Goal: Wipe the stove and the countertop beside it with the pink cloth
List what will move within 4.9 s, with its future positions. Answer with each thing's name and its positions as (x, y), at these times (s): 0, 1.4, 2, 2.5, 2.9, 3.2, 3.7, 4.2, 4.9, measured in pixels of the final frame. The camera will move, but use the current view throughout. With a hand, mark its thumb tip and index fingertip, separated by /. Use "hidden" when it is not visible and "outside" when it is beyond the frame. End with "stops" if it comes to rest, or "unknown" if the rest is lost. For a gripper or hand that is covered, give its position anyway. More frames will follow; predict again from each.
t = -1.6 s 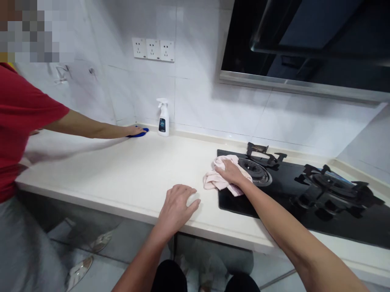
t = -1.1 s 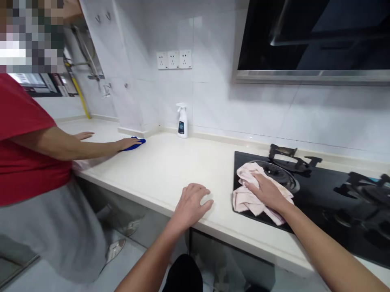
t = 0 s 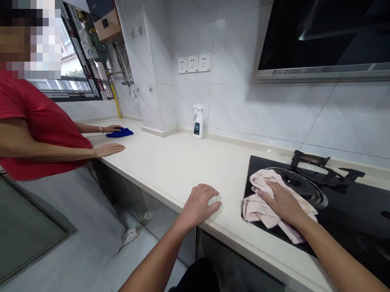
pink cloth with purple stripe: (274, 203) (304, 221) (252, 213) (299, 228) (331, 205) (318, 213) (253, 200) (332, 229) (309, 235)
right hand: (259, 191)/(260, 183) (284, 201)/(296, 195) (241, 200)/(244, 189) (295, 206)/(296, 199) (329, 192)/(336, 188) (294, 202)/(314, 194) (242, 197)/(246, 187) (312, 217)/(322, 207) (291, 225)/(299, 218)

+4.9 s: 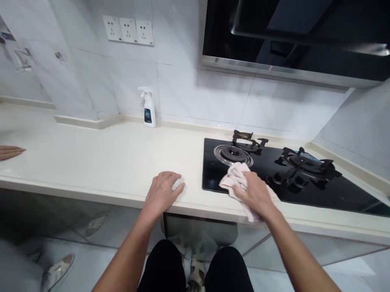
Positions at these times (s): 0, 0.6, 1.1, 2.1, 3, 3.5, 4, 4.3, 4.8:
pink cloth with purple stripe: (245, 188) (201, 189) (265, 187) (208, 161) (201, 184) (234, 194) (260, 181) (254, 185) (210, 179)
right hand: (235, 186)/(239, 179) (196, 184)/(201, 172) (259, 177)/(265, 173) (204, 155)/(208, 149) (200, 184)/(198, 172) (232, 189)/(231, 177) (267, 168)/(265, 156) (245, 180)/(245, 169) (201, 178)/(200, 174)

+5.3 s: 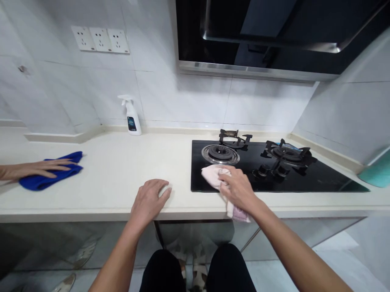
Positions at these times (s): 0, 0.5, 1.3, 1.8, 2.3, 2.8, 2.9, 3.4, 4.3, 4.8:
pink cloth with purple stripe: (225, 188) (241, 162) (304, 190) (262, 198) (180, 200) (185, 200) (185, 199) (177, 185) (170, 190) outside
left hand: (169, 189)/(168, 185) (169, 188)/(168, 185) (170, 188)/(168, 185) (171, 189)/(171, 184) (162, 184)/(165, 176) (184, 202)/(180, 179) (192, 212)/(188, 181) (183, 189)/(179, 181) (165, 192)/(161, 175) (43, 277)/(60, 258)
right hand: (222, 185)/(218, 182) (237, 157)/(237, 156) (303, 183)/(299, 179) (260, 200)/(256, 196) (168, 197)/(168, 193) (209, 185)/(204, 184) (211, 195)/(205, 190) (208, 210)/(205, 192) (182, 202)/(182, 185) (68, 287)/(58, 265)

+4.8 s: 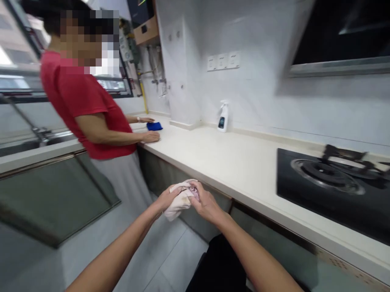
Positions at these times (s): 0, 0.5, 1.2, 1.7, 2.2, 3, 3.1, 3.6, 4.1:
pink cloth with purple stripe: (180, 199) (174, 228) (168, 236) (160, 214) (177, 226) (173, 235) (172, 239) (173, 209) (169, 208)
left hand: (182, 188)/(183, 185) (161, 224)/(160, 223) (152, 220)/(158, 212) (151, 209)/(151, 206) (163, 203)/(161, 197) (173, 208)/(179, 209) (174, 210)/(180, 214) (164, 203)/(169, 207) (163, 184)/(167, 189)
right hand: (191, 199)/(188, 186) (183, 205)/(182, 208) (181, 233)/(180, 229) (185, 198)/(180, 196) (173, 207)/(178, 207) (185, 211)/(192, 204) (184, 211)/(188, 201) (187, 190)/(189, 188) (183, 174)/(184, 173)

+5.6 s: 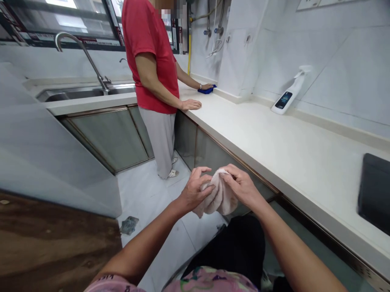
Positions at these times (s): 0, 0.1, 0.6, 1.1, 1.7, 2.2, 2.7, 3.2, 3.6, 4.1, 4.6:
pink cloth with purple stripe: (218, 195) (217, 198) (224, 192) (210, 175) (214, 180) (217, 194) (215, 186) (215, 181) (214, 190) (247, 171) (307, 141)
left hand: (213, 186)/(215, 181) (212, 184)/(214, 183) (207, 205)/(205, 208) (182, 165)/(179, 169) (180, 161)/(180, 160) (184, 169)/(181, 173) (185, 161)/(184, 160) (187, 158)/(187, 154) (183, 164)/(184, 162) unknown
right hand: (222, 174)/(218, 179) (222, 173)/(216, 178) (235, 163)/(229, 166) (254, 164)/(251, 170) (259, 170)/(253, 174) (252, 177)/(244, 179) (257, 174)/(250, 171) (255, 177)/(252, 165) (254, 183)/(246, 181) (326, 163)/(330, 173) outside

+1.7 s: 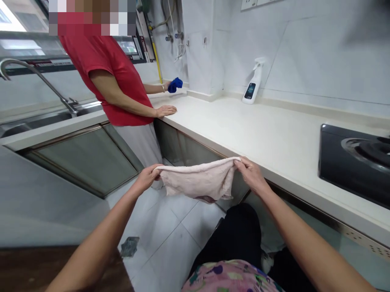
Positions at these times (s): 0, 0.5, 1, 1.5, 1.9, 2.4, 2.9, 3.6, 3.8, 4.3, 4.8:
pink cloth with purple stripe: (198, 180) (204, 192) (200, 186) (199, 181) (199, 190) (218, 166) (268, 127) (266, 141) (260, 147) (255, 153) (230, 125)
left hand: (163, 170)/(164, 169) (170, 176)/(169, 181) (168, 168)/(169, 168) (168, 165)/(169, 162) (164, 172)/(166, 171) unknown
right hand: (234, 161)/(231, 166) (230, 169)/(226, 172) (233, 165)/(228, 164) (233, 168)/(229, 158) (234, 174)/(227, 174) (277, 144)/(283, 151) (351, 69)/(365, 71) (314, 167)/(304, 168) (310, 170)/(304, 176) (299, 150)/(293, 152) (336, 162)/(324, 163)

